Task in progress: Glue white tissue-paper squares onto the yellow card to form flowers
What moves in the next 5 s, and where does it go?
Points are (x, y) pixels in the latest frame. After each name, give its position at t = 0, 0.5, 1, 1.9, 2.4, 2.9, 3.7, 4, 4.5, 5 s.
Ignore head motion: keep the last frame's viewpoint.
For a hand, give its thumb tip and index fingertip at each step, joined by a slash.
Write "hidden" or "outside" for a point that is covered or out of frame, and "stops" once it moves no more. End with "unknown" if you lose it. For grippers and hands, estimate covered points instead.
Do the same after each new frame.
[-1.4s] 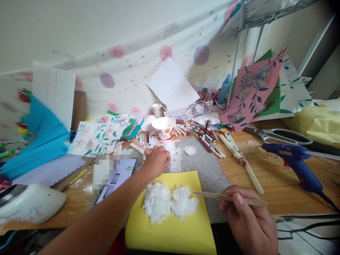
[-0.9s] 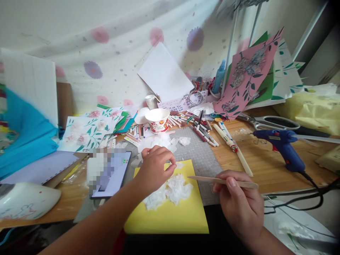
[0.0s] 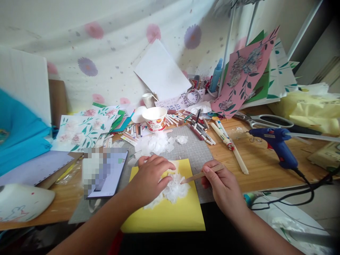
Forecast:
wooden craft stick: (202, 174) (200, 170) (208, 169) (215, 171) (213, 177) (213, 177) (212, 177) (210, 177) (219, 168) (213, 152)
left hand: (167, 176)/(173, 173) (162, 190)/(166, 179) (169, 192)/(182, 184) (171, 193)/(179, 184) (171, 190)/(178, 186) (168, 187)/(179, 185) (170, 190)/(177, 187) (169, 189)/(177, 186) (168, 191)/(176, 184) (174, 195)/(178, 178)
right hand: (204, 165)/(203, 175) (194, 162)/(199, 170) (204, 161)/(205, 167) (213, 164)/(209, 167) (209, 171)/(203, 173) (209, 170)/(203, 174) (209, 172)/(203, 176) (208, 171)/(200, 172) (217, 161)/(214, 164) (244, 169)/(232, 159)

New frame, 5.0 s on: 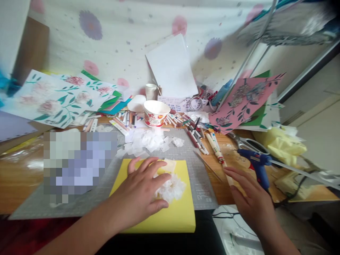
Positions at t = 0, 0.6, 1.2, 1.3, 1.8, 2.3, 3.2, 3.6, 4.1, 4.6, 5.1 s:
blue hot glue gun: (257, 161) (257, 162) (196, 191) (196, 191) (198, 192) (200, 192) (197, 193) (200, 191) (200, 190) (205, 189) (248, 167)
left hand: (161, 198)/(170, 181) (158, 195)/(165, 188) (164, 205)/(164, 191) (164, 206)/(164, 191) (164, 206)/(165, 191) (163, 208)/(164, 191) (164, 208)/(165, 190) (164, 208)/(163, 192) (163, 208)/(162, 193) (160, 204)/(162, 191) (126, 173)/(132, 168)
right hand: (231, 184)/(223, 172) (245, 165)/(246, 168) (200, 196)/(201, 202) (200, 196)/(197, 200) (210, 197)/(204, 200) (214, 197)/(207, 200) (210, 197)/(206, 201) (216, 198)/(209, 202) (215, 194)/(212, 198) (213, 198)/(212, 199) (228, 174)/(227, 167)

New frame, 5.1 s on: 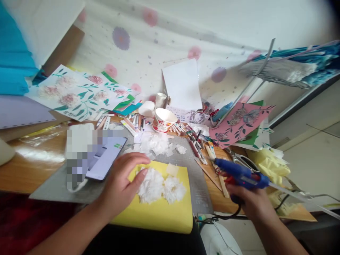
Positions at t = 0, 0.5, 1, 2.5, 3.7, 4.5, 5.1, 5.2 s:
wooden craft stick: (208, 175) (208, 175) (208, 175) (213, 176) (192, 175) (204, 172) (198, 174) (197, 174)
blue hot glue gun: (244, 177) (249, 173) (253, 175) stops
left hand: (143, 168)/(148, 165) (149, 153)/(151, 153) (156, 149)/(159, 149) (165, 173)/(166, 178) (169, 183)/(169, 189) (167, 173)/(169, 177) (167, 178)/(167, 178) (169, 186)/(169, 183)
right hand: (226, 182)/(225, 177) (242, 174)/(247, 179) (191, 184)/(185, 181) (206, 172)/(201, 169) (194, 172)/(187, 180) (208, 166)/(199, 170) (200, 171)/(193, 173) (198, 171)/(190, 173)

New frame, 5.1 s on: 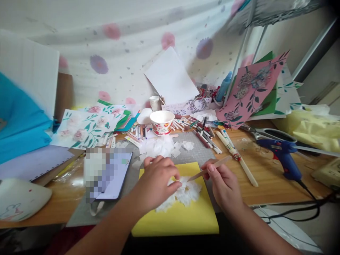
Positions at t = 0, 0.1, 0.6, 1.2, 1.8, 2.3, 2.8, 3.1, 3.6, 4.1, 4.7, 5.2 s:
wooden craft stick: (209, 169) (208, 169) (202, 170) (202, 170) (211, 165) (203, 169) (216, 163) (217, 163) (230, 174) (212, 193) (205, 219) (218, 200)
left hand: (178, 181)/(177, 182) (182, 189)/(181, 186) (178, 186)/(182, 184) (183, 183)/(185, 187) (180, 180)/(182, 182) (180, 193)/(186, 199) (155, 156)/(157, 156) (159, 152)/(162, 155) (175, 182)/(178, 190) (178, 189)/(182, 197) (177, 189)/(182, 196) (181, 194)/(188, 192)
right hand: (208, 166)/(201, 170) (205, 167)/(199, 171) (201, 167)/(196, 174) (200, 165)/(198, 176) (210, 158)/(205, 168) (202, 160)/(198, 169) (217, 158)/(210, 161) (217, 159)/(210, 162) (229, 173)/(220, 172) (206, 190)/(198, 192) (196, 211)/(190, 211) (211, 198)/(201, 196)

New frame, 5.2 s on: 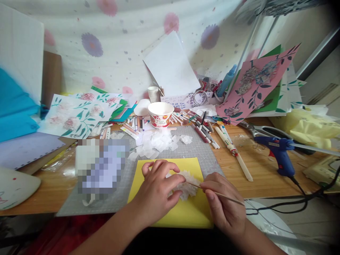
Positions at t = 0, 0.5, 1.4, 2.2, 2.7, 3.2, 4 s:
wooden craft stick: (215, 193) (218, 198) hidden (224, 187) (221, 192) (217, 208) (227, 192)
white tissue-paper square: hidden hidden hidden (153, 152) (180, 169) (189, 183) (184, 184)
left hand: (176, 186)/(183, 184) (170, 184)/(173, 193) (149, 141)/(151, 140) (153, 144)/(154, 147) (175, 168)/(174, 172) (187, 185)/(185, 186) (181, 178)/(181, 182)

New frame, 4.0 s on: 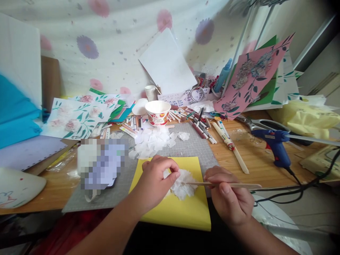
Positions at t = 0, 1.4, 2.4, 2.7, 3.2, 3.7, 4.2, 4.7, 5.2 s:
wooden craft stick: (220, 184) (219, 167) (205, 174) (208, 175) (206, 169) (213, 172) (206, 167) (220, 166) (223, 168)
left hand: (177, 173)/(178, 177) (175, 185)/(178, 193) (175, 186)/(183, 191) (173, 188)/(182, 190) (177, 190)/(185, 193) (181, 196)/(188, 190) (182, 202)/(189, 194) (136, 149)/(141, 151) (148, 147)/(150, 150)
right hand: (222, 184)/(210, 182) (221, 164)/(212, 169) (207, 171)/(201, 177) (208, 171)/(203, 178) (205, 167)/(200, 173) (213, 165)/(207, 173) (208, 165)/(202, 171) (220, 162)/(215, 164) (220, 163)/(216, 166)

